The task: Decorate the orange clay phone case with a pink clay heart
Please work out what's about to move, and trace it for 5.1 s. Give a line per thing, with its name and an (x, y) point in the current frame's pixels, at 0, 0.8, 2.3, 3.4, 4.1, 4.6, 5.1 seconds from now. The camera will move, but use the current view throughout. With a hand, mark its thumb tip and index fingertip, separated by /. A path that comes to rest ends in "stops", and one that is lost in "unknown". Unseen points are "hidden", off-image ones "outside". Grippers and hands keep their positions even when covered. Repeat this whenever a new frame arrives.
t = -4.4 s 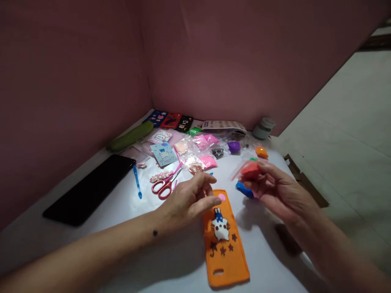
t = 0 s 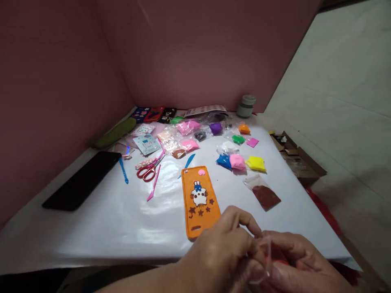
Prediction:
bag of red clay: (271, 260) (244, 185) hidden hidden hidden hidden hidden
small red clay lump: hidden (210, 179) hidden (219, 161) hidden hidden hidden
left hand: (262, 262)/(256, 272) (212, 177)/(208, 185) (184, 156)/(185, 163) (188, 160)/(187, 168) stops
right hand: (255, 255)/(256, 267) (242, 176)/(241, 167) (213, 165)/(211, 165) (219, 160)/(214, 161) (219, 170)/(224, 168) (219, 165)/(216, 169) (218, 172)/(222, 170)

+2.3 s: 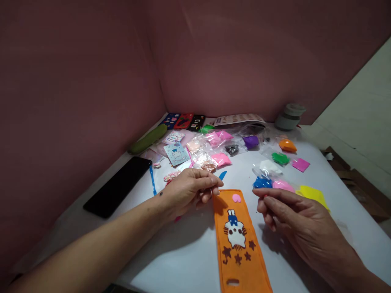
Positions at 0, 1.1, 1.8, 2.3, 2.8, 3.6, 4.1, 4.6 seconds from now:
small red clay lump: hidden (276, 197) hidden hidden hidden (287, 207) (280, 215) (277, 211)
left hand: (224, 179)/(224, 186) (227, 183)/(224, 191) (228, 186)/(225, 194) (228, 185)/(225, 193) (229, 186)/(225, 195) (231, 187)/(227, 193) (281, 218)/(283, 234) (275, 209)/(270, 228)
right hand: (264, 198)/(256, 194) (276, 196)/(266, 194) (279, 213)/(283, 207) (278, 205)/(271, 207) (279, 215)/(282, 212) (283, 214)/(280, 211) (283, 219)/(279, 207) (272, 217)/(264, 201)

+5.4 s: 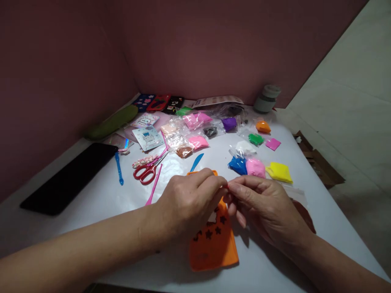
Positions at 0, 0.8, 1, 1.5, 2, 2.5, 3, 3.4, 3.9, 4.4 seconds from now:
left hand: (221, 189)/(226, 186) (220, 196)/(221, 204) (223, 191)/(224, 198) (214, 168)/(209, 175) (203, 168)/(195, 181) (194, 165)/(188, 175) (192, 179)/(183, 190) (188, 191)/(175, 197) (184, 195)/(174, 200) (179, 198)/(178, 204)
right hand: (228, 184)/(224, 196) (223, 194)/(226, 203) (226, 184)/(224, 192) (235, 178)/(228, 181) (236, 175)/(235, 186) (232, 177)/(231, 182) (234, 174)/(231, 186) (232, 183)/(231, 187) (234, 177)/(235, 187) (233, 179)/(237, 187)

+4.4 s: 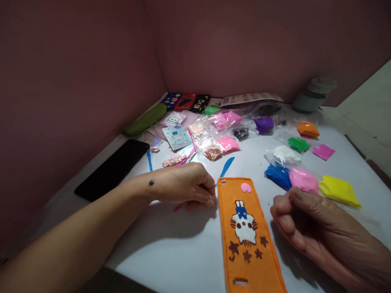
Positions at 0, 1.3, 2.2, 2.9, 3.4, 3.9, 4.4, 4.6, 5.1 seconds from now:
thin red clay strip: (291, 199) hidden hidden (262, 199) hidden hidden hidden hidden (262, 199)
left hand: (212, 205)/(210, 210) (276, 217)/(271, 213) (271, 202)/(271, 208) (259, 200)/(268, 200) (273, 204)/(277, 210) (270, 202)/(274, 207) (270, 203)/(274, 208) (271, 203)/(274, 208) (262, 200)/(271, 196)
right hand: (286, 194)/(287, 202) (283, 192)/(275, 217) (281, 197)/(276, 226) (276, 198)/(273, 217) (278, 203)/(274, 223) (275, 203)/(271, 215) (274, 204)/(271, 216) (279, 205)/(272, 215) (275, 202)/(272, 213)

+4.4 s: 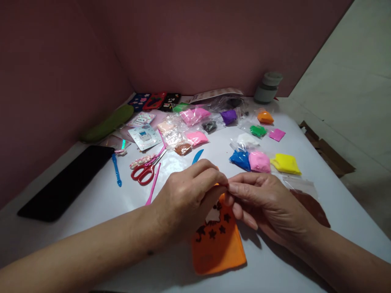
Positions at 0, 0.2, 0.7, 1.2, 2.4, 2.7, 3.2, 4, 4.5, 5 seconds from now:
thin red clay strip: hidden hidden (224, 184) hidden (176, 223) stops
left hand: (221, 184)/(226, 188) (223, 184)/(227, 188) (217, 183)/(224, 179) (223, 185)/(226, 190) (156, 199)/(161, 203) (147, 197)/(147, 197) (149, 192)/(147, 193) (199, 160)/(191, 161) (198, 154)/(196, 154) unknown
right hand: (224, 185)/(224, 195) (227, 184)/(225, 195) (225, 182)/(225, 192) (224, 186)/(223, 192) (232, 184)/(228, 185) (231, 185)/(228, 184) (233, 188)/(230, 184) (234, 184)/(231, 185) (233, 181)/(230, 184) (234, 181)/(233, 179)

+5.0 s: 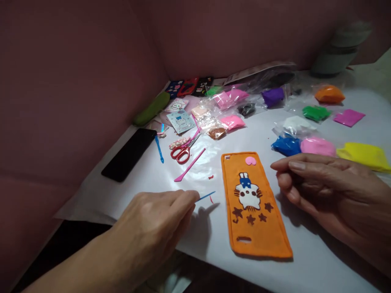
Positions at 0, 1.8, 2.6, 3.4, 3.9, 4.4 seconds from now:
blue plastic clay knife: hidden (207, 203) (208, 203) (208, 203) (199, 197) (192, 181)
right hand: (285, 164)/(281, 163) (280, 166)/(274, 167) (279, 166)/(275, 168) (278, 165)/(275, 166) (278, 167)/(274, 168) (281, 184)/(283, 179)

